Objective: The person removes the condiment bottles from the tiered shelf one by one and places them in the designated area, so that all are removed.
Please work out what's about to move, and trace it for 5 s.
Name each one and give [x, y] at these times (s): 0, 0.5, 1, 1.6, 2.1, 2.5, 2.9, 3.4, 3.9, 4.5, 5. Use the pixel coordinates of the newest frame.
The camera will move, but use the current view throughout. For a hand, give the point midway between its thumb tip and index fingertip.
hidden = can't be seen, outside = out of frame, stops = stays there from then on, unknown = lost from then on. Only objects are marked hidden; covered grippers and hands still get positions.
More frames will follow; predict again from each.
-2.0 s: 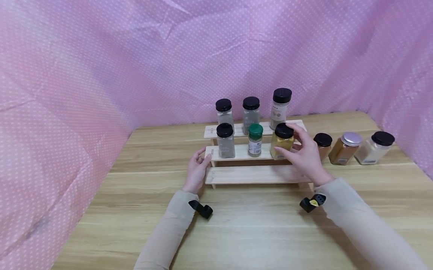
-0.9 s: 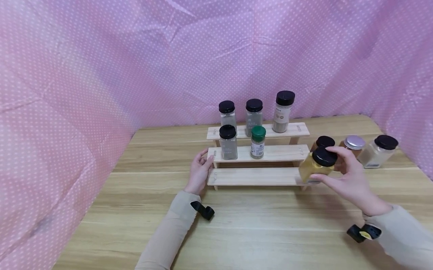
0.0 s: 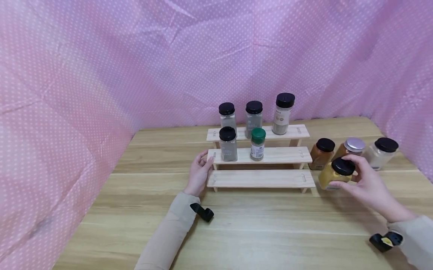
right hand: [340, 173] [335, 175] [332, 174] [332, 174] [342, 161] [325, 152] [298, 151] [273, 142] [259, 141] [256, 141] [255, 141]

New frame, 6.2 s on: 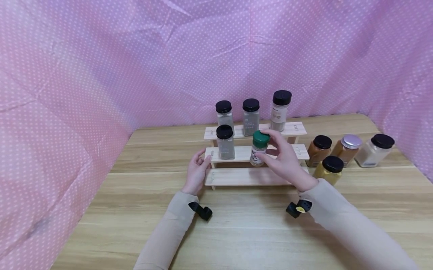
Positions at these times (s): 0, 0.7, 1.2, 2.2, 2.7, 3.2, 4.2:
small spice bottle with green cap: [259, 149] [274, 165] [304, 165] [342, 171] [358, 173] stops
right hand: [258, 143] [275, 159] [308, 159] unknown

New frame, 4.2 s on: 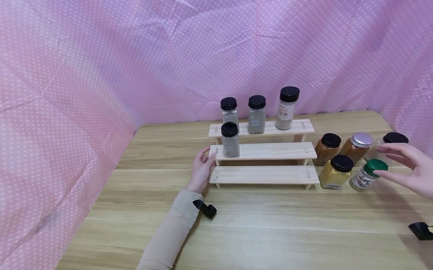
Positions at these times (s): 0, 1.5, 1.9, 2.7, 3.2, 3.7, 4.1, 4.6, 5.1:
right hand: [374, 159] [292, 166] [265, 163] [237, 139] [229, 137] [228, 138] [228, 138] [227, 138] [229, 142]

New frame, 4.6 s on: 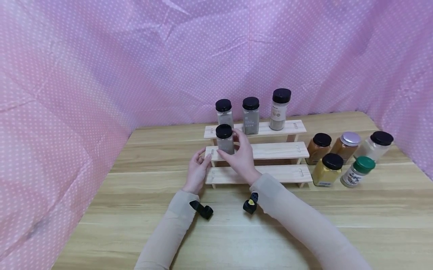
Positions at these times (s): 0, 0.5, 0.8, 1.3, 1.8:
square grey spice jar with black lid: [225, 141] [228, 143] [234, 146] [250, 153] [268, 160]
right hand: [222, 139] [225, 143] [231, 145] [248, 154] [266, 161]

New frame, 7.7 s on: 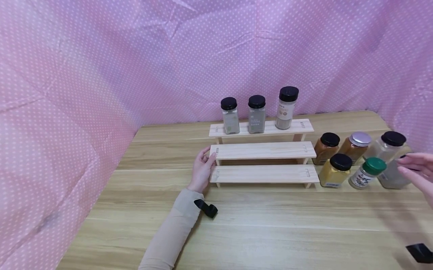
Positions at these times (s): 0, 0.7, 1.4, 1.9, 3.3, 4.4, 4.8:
tall white-labelled spice bottle with black cap: [286, 108] [286, 108] [286, 108] [286, 108] [286, 107] [288, 110] [289, 123]

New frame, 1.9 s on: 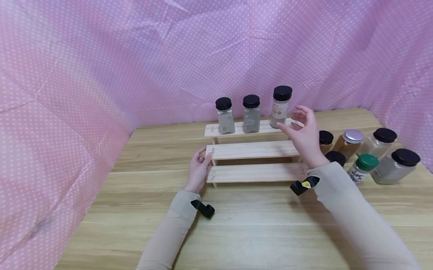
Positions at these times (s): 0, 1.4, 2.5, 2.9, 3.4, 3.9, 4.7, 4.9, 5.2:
tall white-labelled spice bottle with black cap: [280, 106] [280, 107] [282, 109] [283, 122] [291, 139] [311, 173] [337, 196] [342, 197] [345, 198]
right hand: [288, 114] [280, 107] [280, 109] [281, 123] [289, 140] [309, 176] [335, 201] [341, 201] [344, 202]

